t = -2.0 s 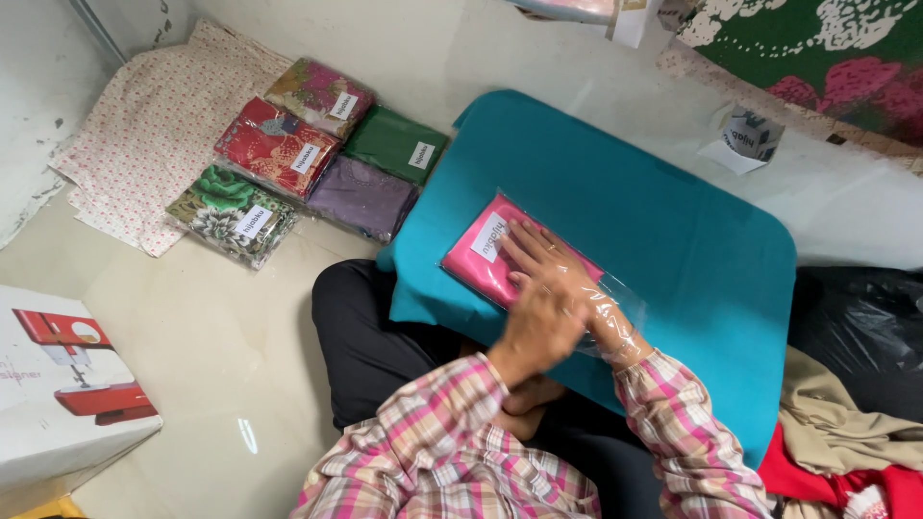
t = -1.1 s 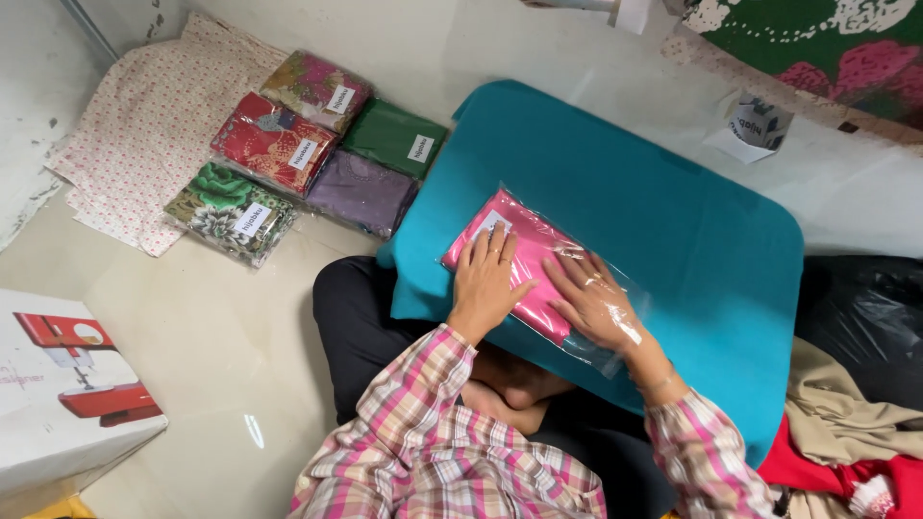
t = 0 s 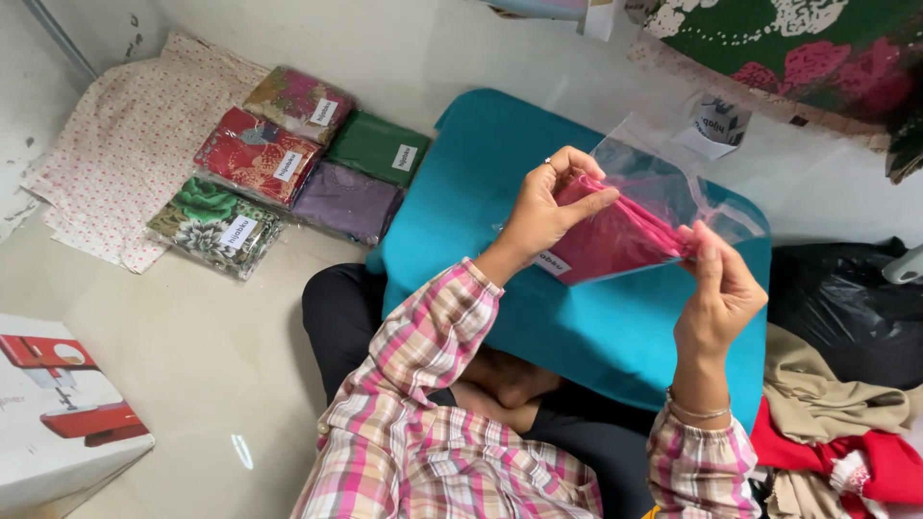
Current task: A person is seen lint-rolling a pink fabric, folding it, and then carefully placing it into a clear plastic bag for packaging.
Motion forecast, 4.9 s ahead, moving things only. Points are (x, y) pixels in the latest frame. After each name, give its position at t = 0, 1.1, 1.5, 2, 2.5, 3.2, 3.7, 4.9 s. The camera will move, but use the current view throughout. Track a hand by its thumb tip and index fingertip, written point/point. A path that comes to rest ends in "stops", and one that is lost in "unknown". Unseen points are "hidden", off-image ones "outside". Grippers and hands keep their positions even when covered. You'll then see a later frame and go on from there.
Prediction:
pink fabric in clear plastic bag: (609, 231) (558, 246) stops
left hand: (613, 194)/(597, 184) (509, 313)/(509, 308) (511, 281)/(507, 291) (520, 271)/(508, 277) (517, 271)/(506, 278) (525, 267)/(509, 236) (577, 262)/(553, 216) (558, 245)/(560, 208)
right hand: (710, 243)/(700, 226) (590, 337)/(586, 322) (598, 317)/(586, 323) (597, 295)/(604, 280) (530, 228)/(538, 196) (526, 228)/(535, 198) (530, 234)/(536, 197) (560, 230)/(566, 202)

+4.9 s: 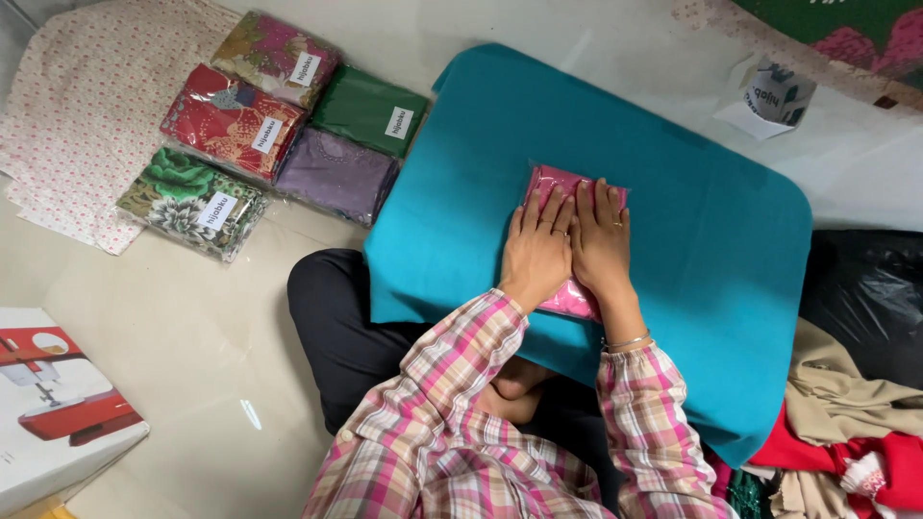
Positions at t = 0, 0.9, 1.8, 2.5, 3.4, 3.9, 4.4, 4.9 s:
pink fabric in clear plastic bag: (574, 242) (572, 245) (571, 245) (567, 249) (583, 250) (536, 272) (496, 273) (216, 227)
left hand: (568, 237)/(573, 195) (567, 237)/(574, 199) (574, 222)/(578, 187) (529, 333)/(541, 292) (543, 256)/(551, 241) (516, 208)/(512, 207) (481, 232)/(475, 221) (158, 228)/(159, 228)
right hand: (571, 219)/(580, 185) (574, 235)/(586, 198) (575, 223)/(581, 187) (623, 291)/(634, 266) (616, 288)/(644, 259) (590, 215)/(599, 200) (585, 223)/(587, 207) (583, 226)/(580, 213)

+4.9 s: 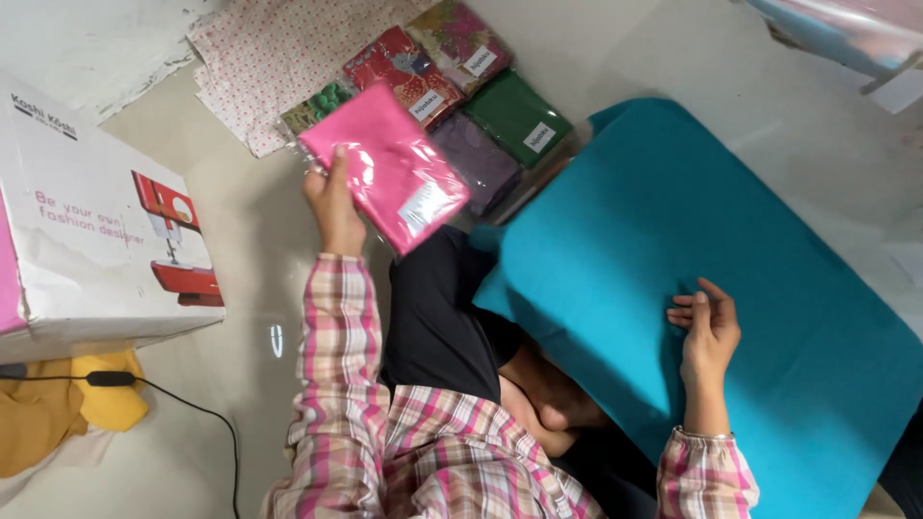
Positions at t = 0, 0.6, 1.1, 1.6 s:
pink fabric in clear plastic bag: (385, 166) (386, 238) (410, 212) (418, 212)
left hand: (345, 148)/(340, 148) (360, 229)/(353, 243) (381, 208)/(374, 212) (386, 214)/(377, 214)

